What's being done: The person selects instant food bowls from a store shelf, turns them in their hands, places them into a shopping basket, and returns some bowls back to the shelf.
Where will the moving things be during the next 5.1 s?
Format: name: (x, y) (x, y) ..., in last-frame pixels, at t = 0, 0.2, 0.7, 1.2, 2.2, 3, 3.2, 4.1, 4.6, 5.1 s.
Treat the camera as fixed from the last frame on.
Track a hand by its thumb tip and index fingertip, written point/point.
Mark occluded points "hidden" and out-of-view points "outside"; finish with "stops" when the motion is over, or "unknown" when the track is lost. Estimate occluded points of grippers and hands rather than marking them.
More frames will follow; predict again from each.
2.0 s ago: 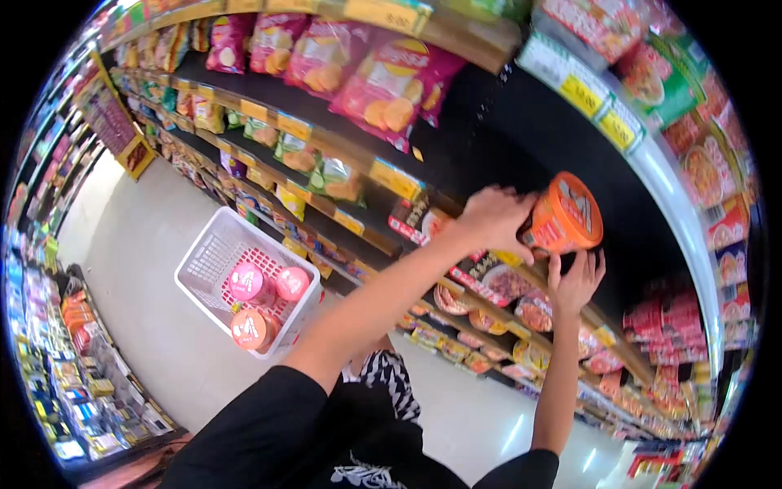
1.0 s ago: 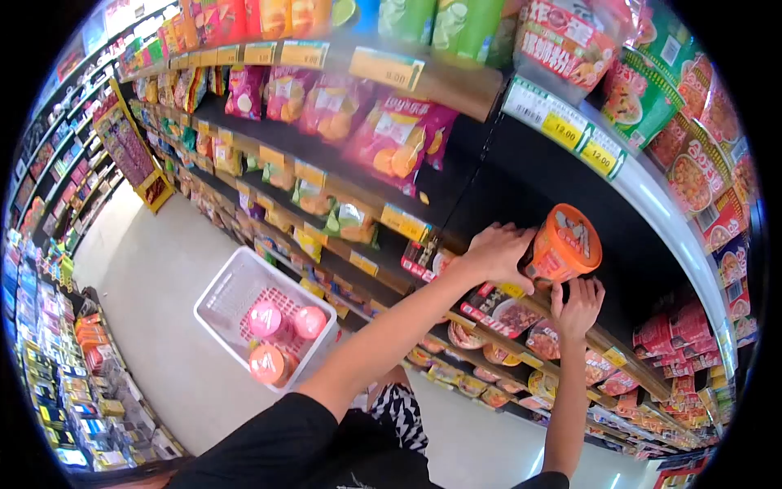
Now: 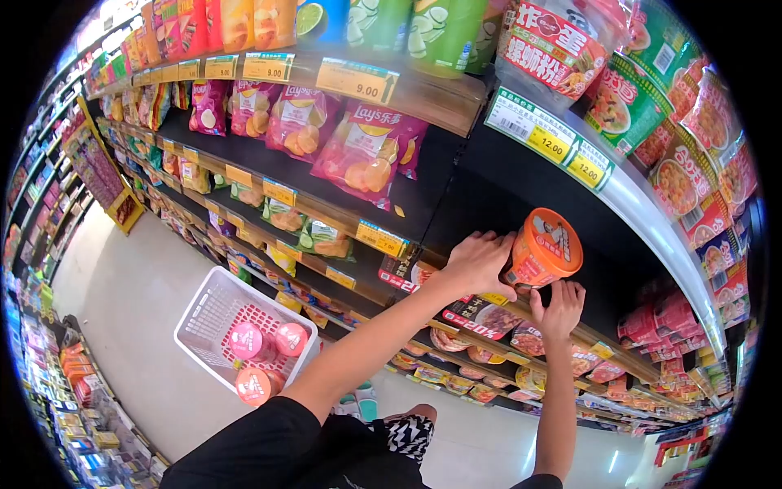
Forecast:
left hand: (511, 300)/(507, 239) (510, 298)/(507, 233) (509, 298)/(510, 228) (509, 298)/(513, 225) (510, 300)/(511, 232) (523, 292)/(509, 233) stops
right hand: (533, 288)/(551, 282) (533, 288)/(553, 279) (533, 288)/(556, 275) (535, 286)/(556, 274) (536, 286)/(558, 273) stops

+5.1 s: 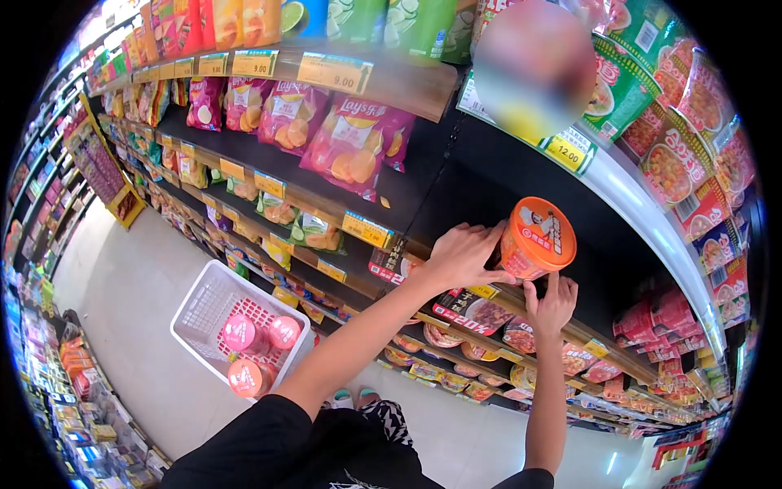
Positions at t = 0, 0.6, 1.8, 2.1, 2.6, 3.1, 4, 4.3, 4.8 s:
orange instant food bowl: (538, 238) (536, 238) (538, 243) (537, 240) (414, 325) (340, 359) (278, 325) stops
left hand: (510, 283)/(499, 221) (511, 284)/(501, 223) (512, 281)/(499, 218) (510, 285)/(498, 219) (404, 379)/(379, 311) (322, 365)/(321, 349) (269, 335)/(273, 337) (269, 345)/(277, 353) (235, 385)/(233, 384)
right hand: (524, 280)/(551, 263) (523, 281)/(549, 265) (525, 280)/(547, 273) (529, 277)/(547, 265) (419, 360)/(431, 326) (355, 380)/(350, 369) (286, 324)/(284, 315) (292, 330)/(290, 322) (271, 389)/(266, 360)

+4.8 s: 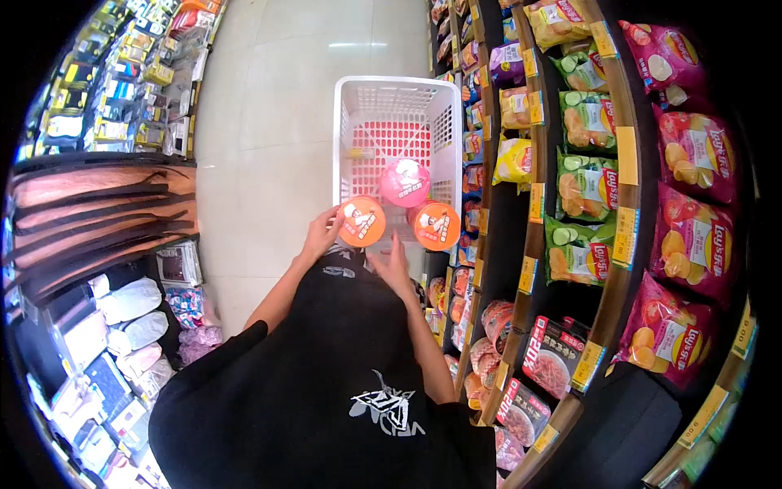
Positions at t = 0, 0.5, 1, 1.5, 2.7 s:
orange instant food bowl: (360, 221) (405, 299) (558, 485) (585, 457) (581, 459)
left hand: (344, 216)/(340, 206) (369, 328)/(384, 270) (530, 483)/(582, 485) (556, 461)/(601, 445) (557, 456)/(594, 452)
right hand: (368, 257)/(394, 230) (385, 324)/(442, 303) outside (556, 463)/outside (546, 467)/outside

